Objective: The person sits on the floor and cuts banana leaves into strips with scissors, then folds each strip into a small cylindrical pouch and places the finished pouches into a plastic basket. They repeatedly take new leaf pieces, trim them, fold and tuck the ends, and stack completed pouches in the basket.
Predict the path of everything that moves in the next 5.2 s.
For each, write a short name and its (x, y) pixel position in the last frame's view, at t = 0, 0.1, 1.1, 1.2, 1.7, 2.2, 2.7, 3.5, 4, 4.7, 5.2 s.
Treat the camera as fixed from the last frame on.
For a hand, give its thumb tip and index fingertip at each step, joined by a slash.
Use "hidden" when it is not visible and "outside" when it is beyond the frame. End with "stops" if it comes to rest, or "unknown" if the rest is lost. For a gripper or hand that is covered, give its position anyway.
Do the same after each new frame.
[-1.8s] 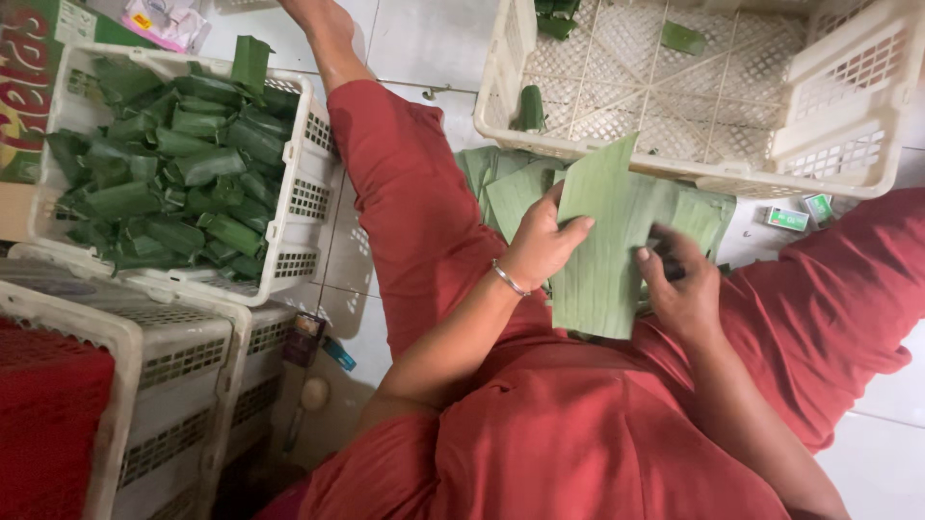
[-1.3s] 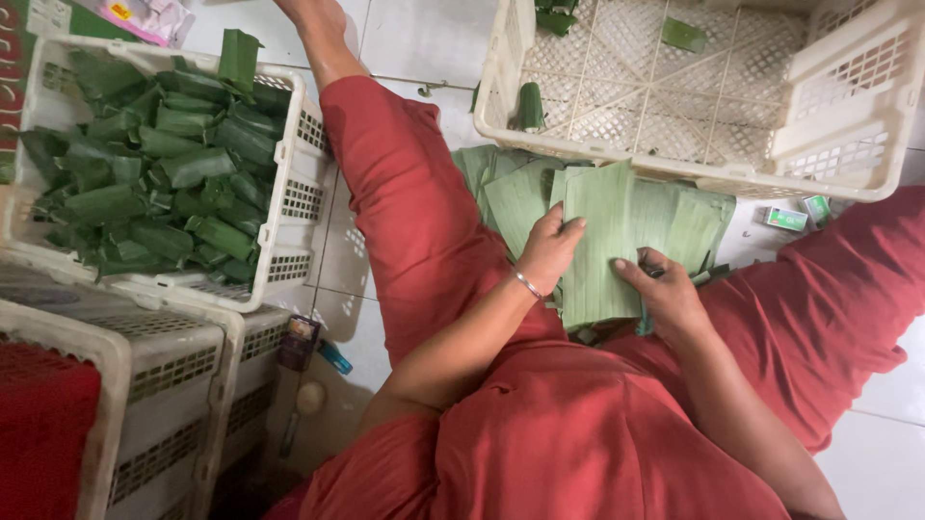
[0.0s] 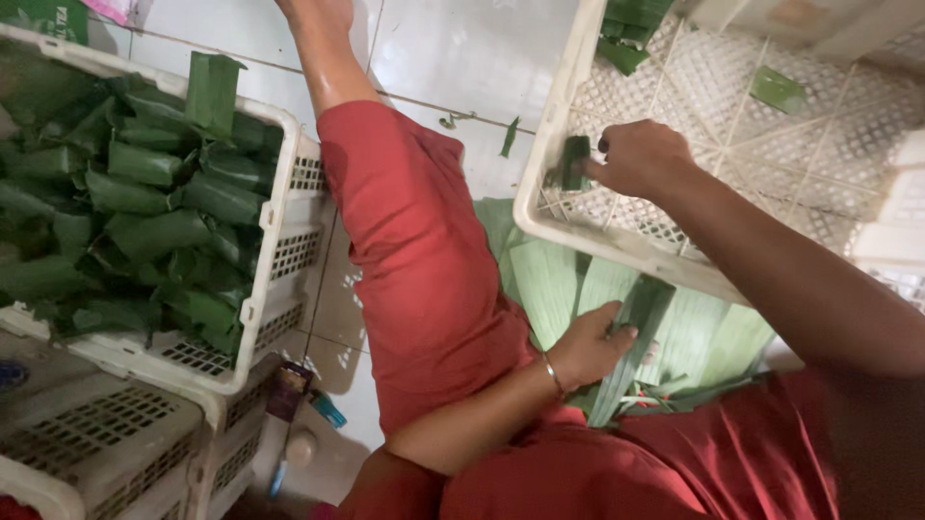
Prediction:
pale green banana leaf piece: (633, 344) (630, 345) (611, 360) (611, 364) (660, 326) (631, 337) (625, 336) (657, 330) (665, 324) hidden hidden
small dark green leaf roll: (575, 162) (573, 161) (618, 350) (617, 354) hidden hidden hidden hidden hidden hidden hidden
green banana leaf wrapper: hidden hidden hidden hidden (552, 288) (552, 288) (552, 288) (552, 288) (552, 279) (687, 419) (672, 412)
small blue stapler: hidden hidden hidden hidden (691, 364) (677, 371) (663, 378) (693, 341) (703, 341) (693, 358) (686, 372)
left hand: (633, 331)/(626, 322) (631, 329)/(626, 320) (619, 296)/(633, 304) (628, 307)/(637, 310) (633, 321)/(647, 337) (625, 317)/(624, 321) (641, 347)/(637, 338) (577, 271)/(563, 256) (582, 254)/(574, 252) (637, 338)/(639, 305) (633, 343)/(632, 326)
right hand: (572, 171)/(610, 160) (556, 178)/(603, 166) (643, 371)/(642, 353) (643, 375)/(636, 347) (656, 344)/(675, 340) (624, 388)/(625, 361) (643, 360)/(655, 340) (657, 343)/(672, 318) (673, 335)/(685, 310) (654, 344)/(655, 329) (663, 362)/(662, 336)

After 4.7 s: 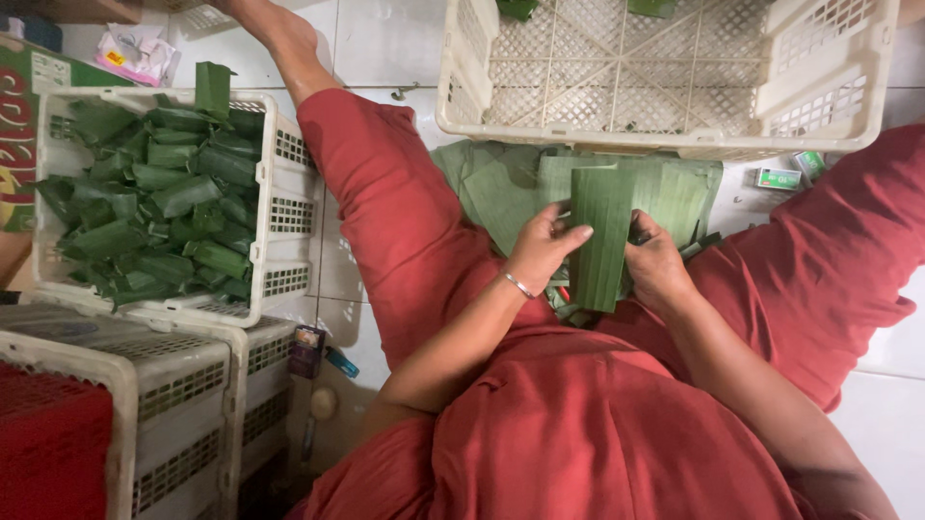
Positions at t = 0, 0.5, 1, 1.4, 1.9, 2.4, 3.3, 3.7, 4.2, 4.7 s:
green banana leaf wrapper: (600, 235) (586, 232) (583, 244) (578, 280) (565, 303) (562, 306) (561, 295) (529, 313) (524, 331) (548, 271)
small blue stapler: (645, 239) (639, 249) (621, 256) (637, 295) (626, 303) (627, 301) (627, 299) (613, 295) (595, 305) (660, 268)
left hand: (589, 231)/(588, 205) (591, 241)/(589, 229) (591, 235)/(593, 216) (596, 262)/(594, 239) (574, 251)/(578, 244) (568, 251)/(575, 245) (572, 240)/(593, 253) (574, 264)/(575, 268) (584, 288)/(576, 286) (562, 236)/(591, 224)
right hand: (607, 235)/(607, 224) (615, 244)/(612, 224) (596, 261)/(614, 225) (607, 250)/(613, 233) (602, 243)/(600, 244) (596, 263)/(596, 256) (617, 248)/(615, 250) (597, 304)/(609, 261) (586, 316)/(602, 292) (622, 264)/(631, 231)

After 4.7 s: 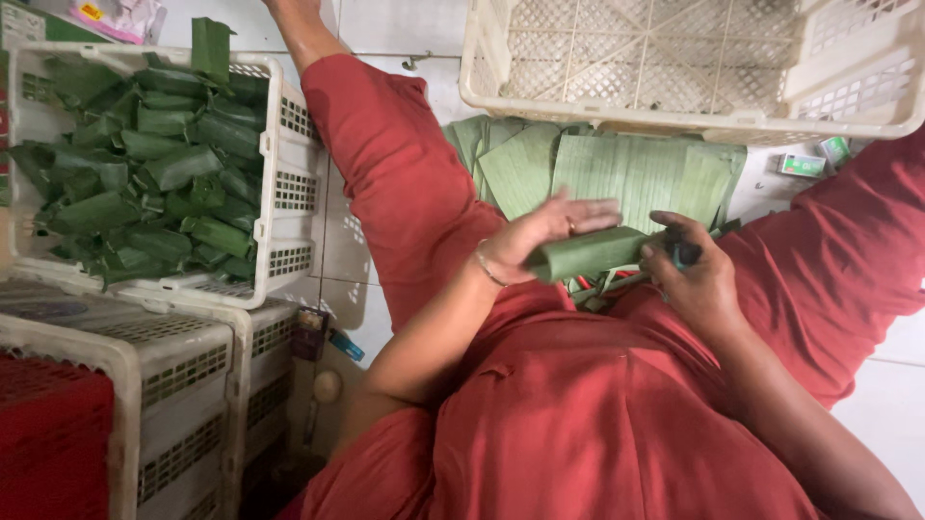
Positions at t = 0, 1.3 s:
green banana leaf wrapper: (590, 254) (601, 312)
small blue stapler: (682, 253) (641, 294)
left hand: (588, 218)/(615, 207) (599, 274)/(600, 264)
right hand: (644, 249)/(653, 215) (612, 290)/(619, 268)

